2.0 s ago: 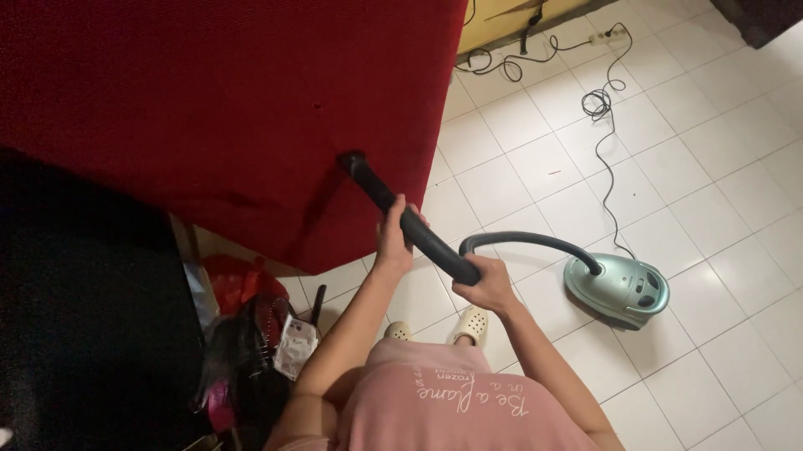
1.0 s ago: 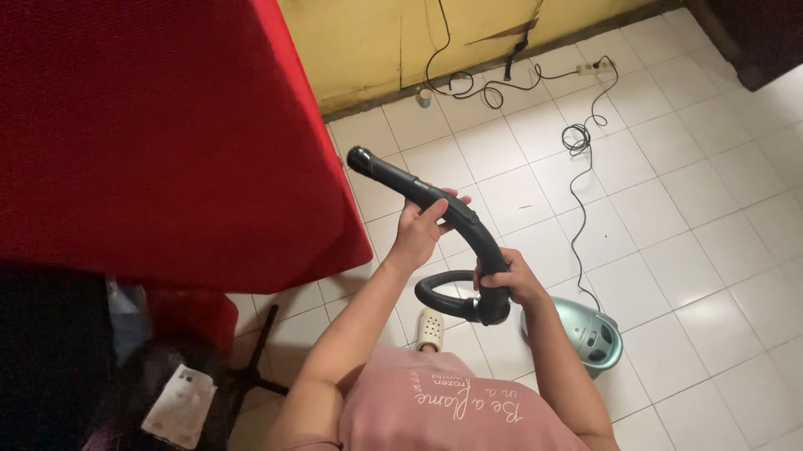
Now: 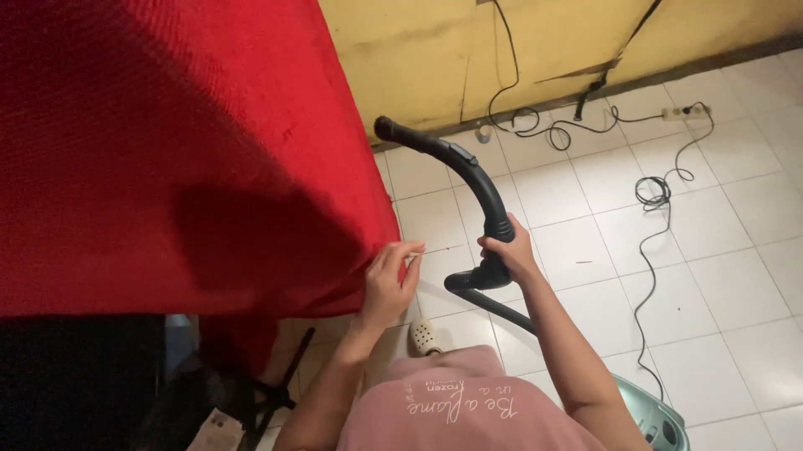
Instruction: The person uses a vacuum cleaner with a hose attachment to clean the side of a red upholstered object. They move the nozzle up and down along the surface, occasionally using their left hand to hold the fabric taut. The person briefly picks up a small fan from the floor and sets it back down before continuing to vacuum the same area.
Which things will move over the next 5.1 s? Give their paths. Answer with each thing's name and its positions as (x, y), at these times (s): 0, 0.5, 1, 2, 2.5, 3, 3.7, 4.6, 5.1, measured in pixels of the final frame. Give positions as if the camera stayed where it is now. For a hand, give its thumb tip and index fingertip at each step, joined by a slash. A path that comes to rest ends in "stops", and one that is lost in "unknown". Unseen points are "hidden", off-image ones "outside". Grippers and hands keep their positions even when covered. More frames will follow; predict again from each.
black vacuum hose with handle and nozzle: (472, 173) (463, 158) (468, 124) (464, 176) (474, 188) (481, 211) (476, 260) (473, 263) (471, 268)
left hand: (420, 258)/(425, 247) (374, 215)/(306, 244) (328, 188)/(282, 230) (308, 212)/(273, 240) (306, 215)/(270, 244) (306, 201)/(278, 219) (346, 184)/(205, 189) (359, 178)/(239, 177) (357, 176)/(239, 177)
right hand: (476, 241)/(487, 226) (475, 219)/(479, 206) (482, 193)/(487, 182) (494, 235)/(496, 222) (507, 246)/(503, 230) (511, 274)/(511, 257) (498, 333)/(505, 318) (494, 343)/(506, 328) (495, 350)/(505, 334)

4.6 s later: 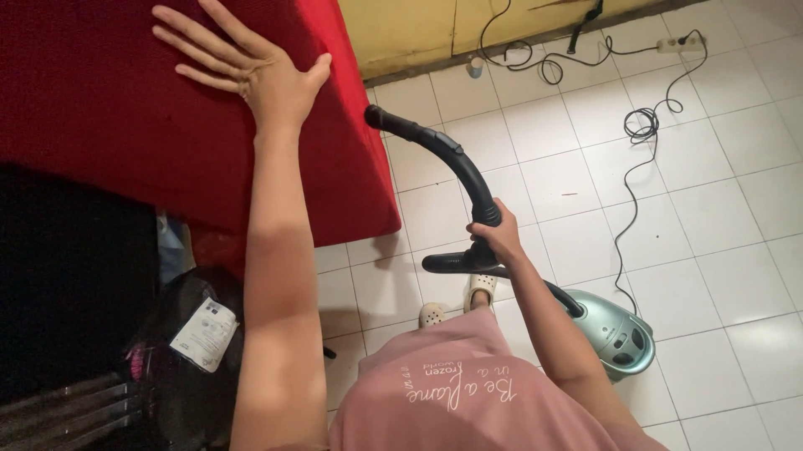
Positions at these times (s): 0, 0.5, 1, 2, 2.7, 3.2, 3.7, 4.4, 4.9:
black vacuum hose with handle and nozzle: (449, 152) (447, 155) (448, 175) (444, 167) (427, 126) (428, 122) (422, 134) (426, 184) (426, 163)
left hand: (332, 51)/(202, 8) (331, 52)/(204, 12) (327, 50)/(203, 16) (331, 54)/(207, 16) (333, 57)/(206, 19) (332, 63)/(208, 29) (333, 55)/(208, 22) (336, 51)/(217, 7) (331, 37)/outside
right hand: (468, 227)/(479, 215) (468, 233)/(478, 218) (471, 245)/(477, 230) (460, 232)/(468, 218) (437, 176)/(444, 165) (442, 178)/(449, 170) (439, 201)/(447, 188) (441, 251)/(450, 235) (447, 246)/(459, 227)

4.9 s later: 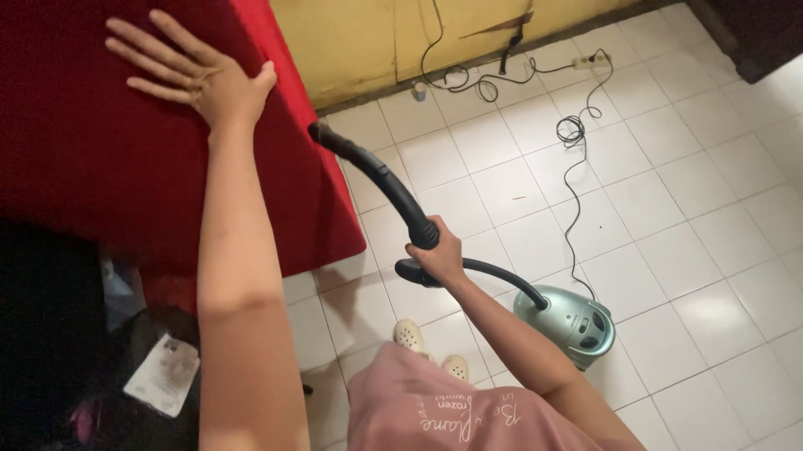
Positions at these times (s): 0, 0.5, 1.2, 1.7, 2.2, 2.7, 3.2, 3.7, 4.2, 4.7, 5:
black vacuum hose with handle and nozzle: (379, 173) (381, 222) (320, 274) (318, 281) (301, 274) (301, 276) (283, 283) (284, 283) (291, 282) (277, 286) (286, 289)
left hand: (276, 63)/(156, 26) (288, 57)/(166, 16) (146, 192)/(70, 179) (54, 160)/outside (66, 157)/outside (67, 155)/outside (70, 157)/outside (65, 157)/outside (75, 154)/outside (76, 155)/outside (77, 157)/outside
right hand: (409, 249)/(418, 229) (393, 289)/(405, 271) (334, 336)/(347, 315) (336, 345)/(348, 323) (326, 343)/(335, 320) (326, 344)/(335, 321) (316, 349)/(324, 324) (315, 345)/(321, 322) (318, 339)/(326, 316) (310, 344)/(318, 321) (311, 347)/(320, 324)

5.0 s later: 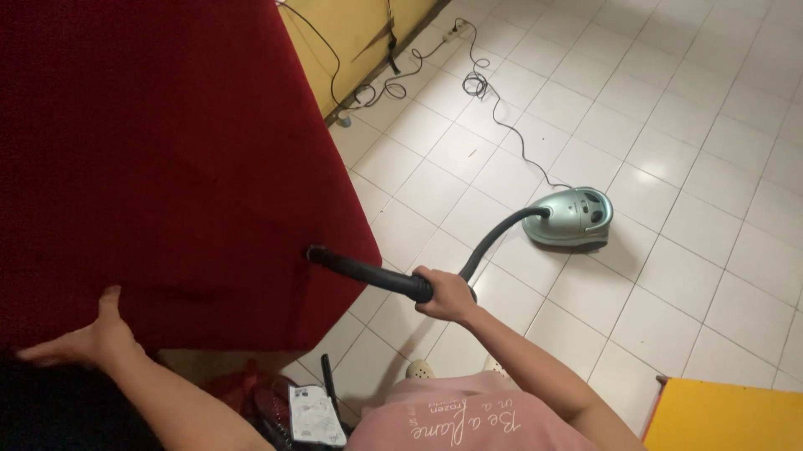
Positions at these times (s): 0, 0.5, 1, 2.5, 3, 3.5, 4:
black vacuum hose with handle and nozzle: (369, 273) (374, 262) (369, 262) (384, 221) (387, 223) (368, 233) (369, 260)
left hand: (113, 280)/(12, 358) (109, 276)/(11, 359) (109, 277)/(10, 357) (353, 276)/(342, 272) (378, 215)/(386, 209) (366, 223)/(365, 220) (352, 245)/(360, 249)
right hand: (419, 305)/(413, 283) (424, 293)/(420, 276) (419, 293)/(415, 274) (438, 247)/(427, 229) (443, 246)/(431, 228) (433, 252)/(417, 229) (425, 288)/(413, 264)

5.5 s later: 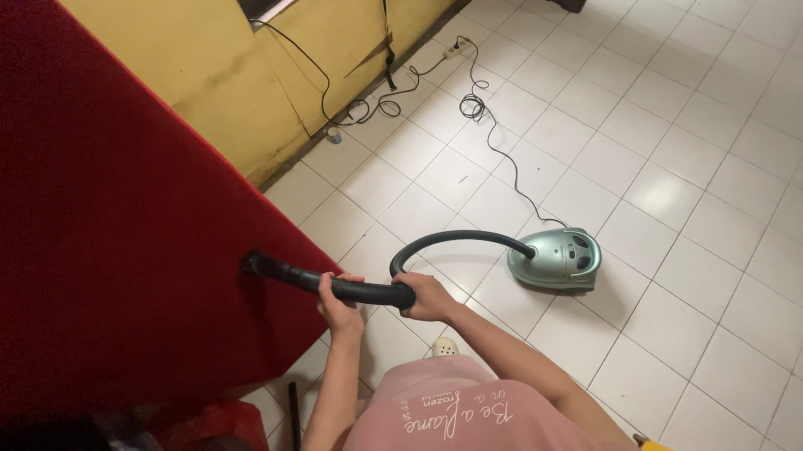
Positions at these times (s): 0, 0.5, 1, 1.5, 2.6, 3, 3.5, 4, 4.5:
black vacuum hose with handle and nozzle: (334, 287) (336, 294) (343, 299) (341, 296) (320, 297) (343, 299) (307, 313) (296, 345) (302, 370)
left hand: (325, 273)/(334, 274) (332, 279)/(339, 281) (335, 282)/(340, 287) (319, 281)/(327, 283) (305, 284)/(312, 284) (318, 282)/(328, 287) (283, 302)/(293, 303) (276, 329)/(286, 330) (282, 347)/(295, 354)
right hand: (403, 312)/(391, 287) (407, 323)/(394, 298) (408, 326)/(401, 307) (400, 324)/(392, 299) (390, 319)/(379, 289) (403, 322)/(393, 301) (379, 326)/(365, 301) (366, 362)/(355, 337) (366, 399)/(358, 374)

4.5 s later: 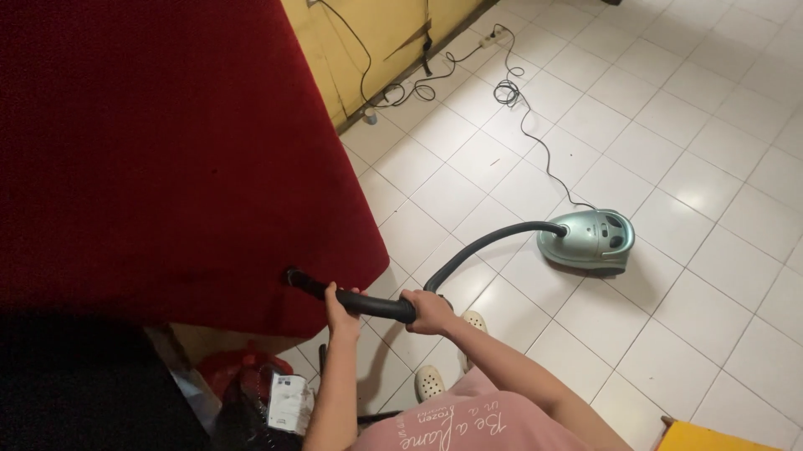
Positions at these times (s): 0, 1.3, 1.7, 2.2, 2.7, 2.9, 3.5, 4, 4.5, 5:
black vacuum hose with handle and nozzle: (349, 299) (408, 196) (433, 161) (394, 120) (378, 163) (392, 159) (372, 137) (385, 147) (374, 150) (368, 147)
left hand: (331, 278)/(341, 289) (281, 134)/(217, 115) (291, 42)/(198, 27) (253, 76)/(201, 55) (250, 82)/(206, 61) (248, 81)/(205, 61) (249, 83)/(204, 64) (244, 89)/(199, 72) (246, 88)/(202, 73) (261, 70)/(227, 58)
right hand: (408, 328)/(401, 306) (433, 225)/(440, 210) (453, 190)/(460, 180) (417, 158)/(426, 145) (394, 196)/(406, 182) (407, 188)/(416, 175) (393, 172)/(398, 158) (407, 181)/(412, 167) (400, 185)/(401, 169) (392, 185)/(397, 167)

